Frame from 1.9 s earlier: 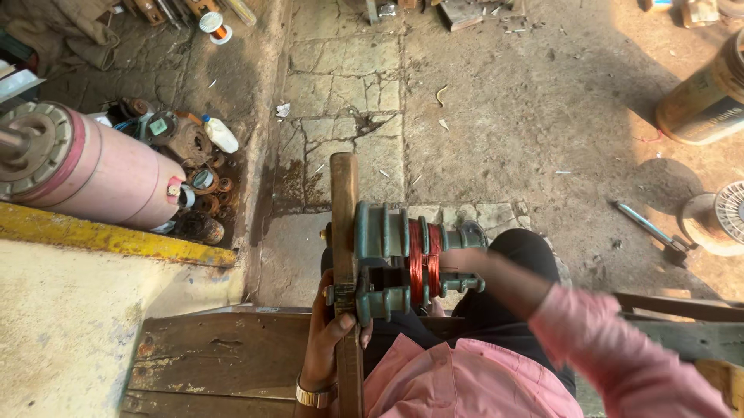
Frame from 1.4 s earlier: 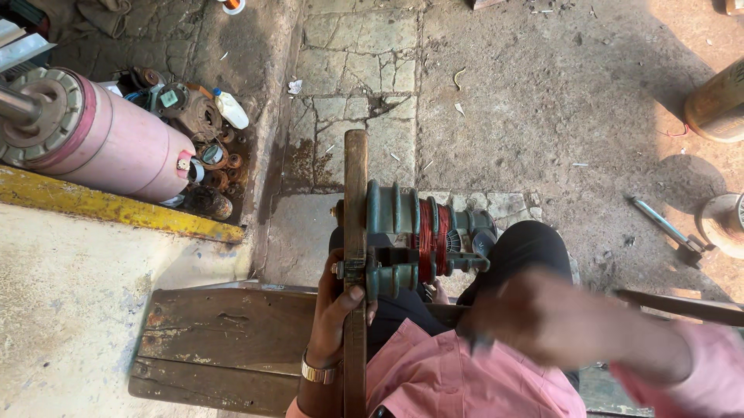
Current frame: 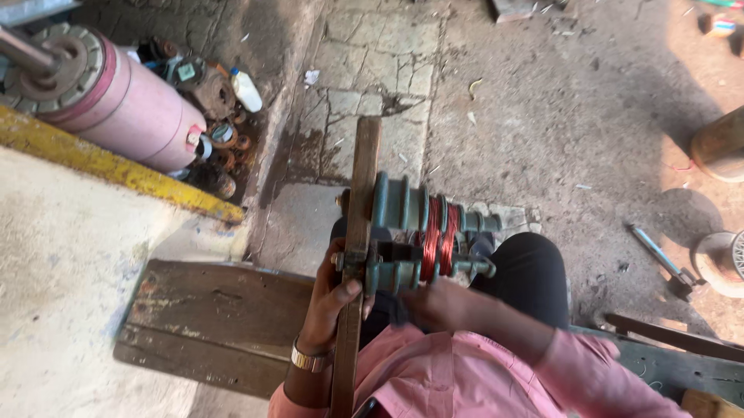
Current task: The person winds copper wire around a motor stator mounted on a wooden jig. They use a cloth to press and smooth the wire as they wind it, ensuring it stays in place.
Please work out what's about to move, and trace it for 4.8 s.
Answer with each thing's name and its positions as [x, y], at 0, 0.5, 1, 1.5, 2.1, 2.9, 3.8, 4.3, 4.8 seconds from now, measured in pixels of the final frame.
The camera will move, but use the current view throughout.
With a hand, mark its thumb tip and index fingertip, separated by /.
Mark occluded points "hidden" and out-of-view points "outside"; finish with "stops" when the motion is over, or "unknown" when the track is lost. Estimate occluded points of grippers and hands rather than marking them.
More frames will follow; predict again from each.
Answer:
wooden winding jig with green stepped formers and copper coils: [389, 229] [402, 235] [390, 227] [402, 233] [409, 240] [405, 238] [397, 242] [399, 237] [394, 232]
small dark cloth: [393, 310] [476, 174] [440, 367] [450, 284] [462, 180] [469, 154] [424, 190] [499, 291] [422, 338]
left hand: [357, 283]/[362, 247] [370, 287]/[374, 254] [358, 280]/[363, 250] [365, 290]/[371, 254] [373, 294]/[374, 265] [372, 293]/[372, 262] [363, 300]/[367, 261] [367, 293]/[366, 259] [365, 289]/[365, 260]
right hand: [419, 310]/[420, 304] [497, 178]/[481, 179] [456, 363]/[463, 351] [438, 241]/[429, 237] [484, 187]/[479, 186] [488, 161]/[476, 170] [444, 197]/[441, 205] [519, 263]/[514, 266] [436, 332]/[448, 331]

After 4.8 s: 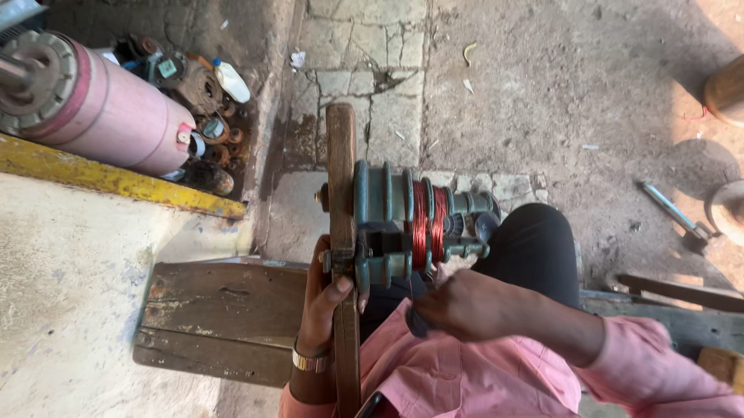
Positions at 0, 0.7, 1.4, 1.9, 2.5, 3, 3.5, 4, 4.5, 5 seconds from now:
wooden winding jig with green stepped formers and copper coils: [377, 217] [382, 218] [389, 220] [392, 217] [382, 213] [378, 217] [392, 221] [383, 217] [388, 227] [386, 220]
small dark cloth: [416, 320] [414, 314] [442, 270] [476, 217] [445, 354] [454, 268] [466, 166] [455, 337] [466, 277] [478, 208]
left hand: [349, 279]/[349, 247] [351, 277]/[352, 240] [355, 283]/[357, 245] [360, 279]/[360, 247] [354, 275]/[352, 241] [348, 285]/[350, 243] [363, 286]/[358, 248] [352, 281]/[350, 246] [360, 288]/[360, 246] [359, 282]/[356, 249]
right hand: [429, 314]/[442, 311] [430, 310]/[432, 305] [425, 225]/[426, 210] [500, 200]/[479, 213] [466, 350]/[465, 344] [416, 244]/[417, 242] [483, 168]/[463, 167] [471, 337]/[471, 327] [423, 209]/[414, 210] [509, 182]/[492, 188]

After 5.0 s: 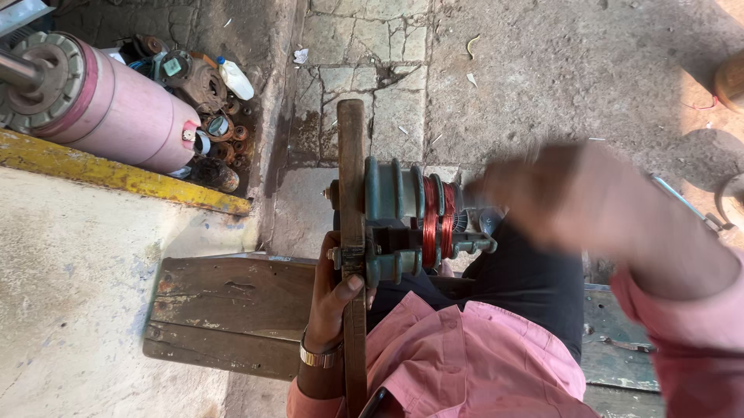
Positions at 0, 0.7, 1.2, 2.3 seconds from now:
wooden winding jig with green stepped formers and copper coils: [386, 215] [387, 210] [385, 218] [368, 258]
small dark cloth: [477, 203] [475, 313] hidden hidden
left hand: [358, 276]/[357, 243] [358, 270]/[359, 239] [353, 279]/[356, 235] [356, 262]/[337, 243]
right hand: [507, 177]/[491, 184] [493, 322]/[480, 304] [406, 217]/[400, 218] [404, 296]/[399, 289]

